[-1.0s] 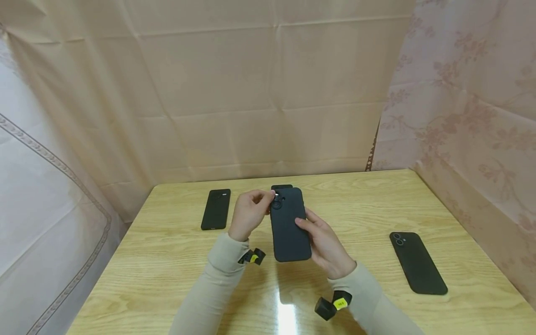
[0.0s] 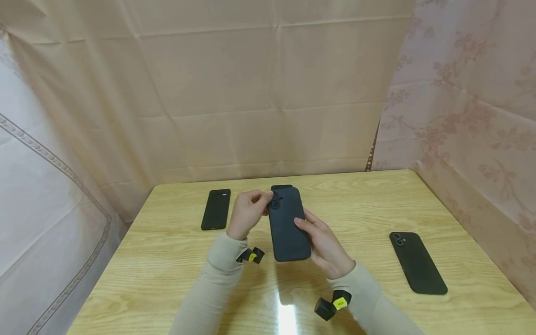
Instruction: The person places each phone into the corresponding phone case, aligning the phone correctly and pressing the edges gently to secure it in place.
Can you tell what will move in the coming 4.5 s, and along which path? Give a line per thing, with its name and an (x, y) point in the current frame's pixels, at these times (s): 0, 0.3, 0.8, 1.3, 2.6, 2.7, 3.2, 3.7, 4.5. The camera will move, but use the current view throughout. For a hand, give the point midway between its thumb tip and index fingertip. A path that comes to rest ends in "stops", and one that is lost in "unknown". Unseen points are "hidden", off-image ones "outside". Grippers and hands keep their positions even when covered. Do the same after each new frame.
phone in a black case: (289, 224) (289, 224) (290, 223) (304, 211) (312, 205) (312, 205) (313, 204) (311, 203) (301, 215)
left hand: (274, 195) (275, 195) (278, 194) (289, 209) (299, 231) (298, 231) (302, 227) (296, 222) (275, 218)
right hand: (294, 211) (295, 211) (296, 209) (312, 199) (320, 193) (320, 193) (324, 192) (321, 193) (327, 197)

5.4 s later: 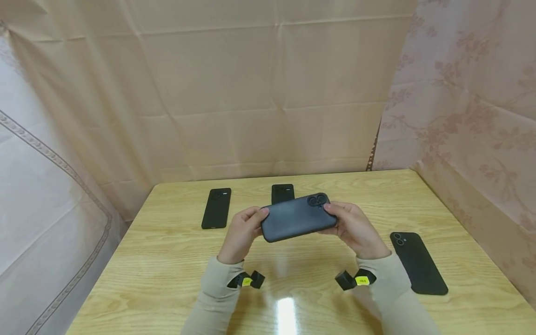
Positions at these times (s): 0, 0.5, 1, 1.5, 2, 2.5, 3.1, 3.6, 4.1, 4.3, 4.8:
phone in a black case: (299, 218) (300, 206) (299, 206) (299, 208) (298, 208) (298, 207) (293, 211) (287, 206) stops
left hand: (271, 213) (268, 208) (272, 216) (272, 217) (271, 218) (271, 215) (266, 210) (260, 206) stops

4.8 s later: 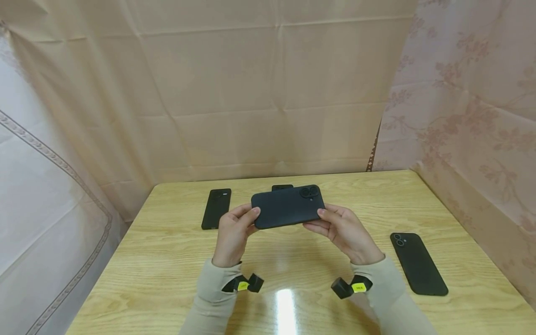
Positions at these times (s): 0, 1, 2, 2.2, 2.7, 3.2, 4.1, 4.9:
phone in a black case: (288, 207) (287, 205) (290, 205) (290, 204) (292, 204) (296, 205) (297, 222) (294, 212)
left hand: (261, 207) (261, 207) (263, 207) (263, 207) (265, 209) (270, 212) (280, 221) (277, 216)

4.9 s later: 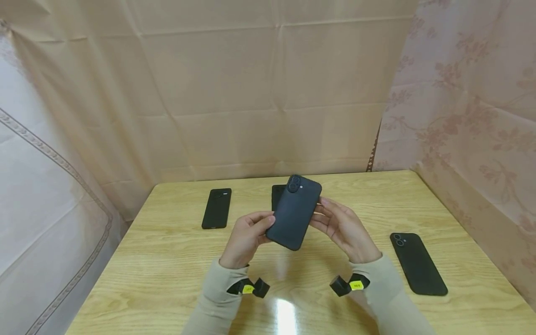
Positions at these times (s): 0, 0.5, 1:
phone in a black case: (294, 212) (287, 202) (293, 204)
right hand: (316, 199) (302, 210) (303, 213)

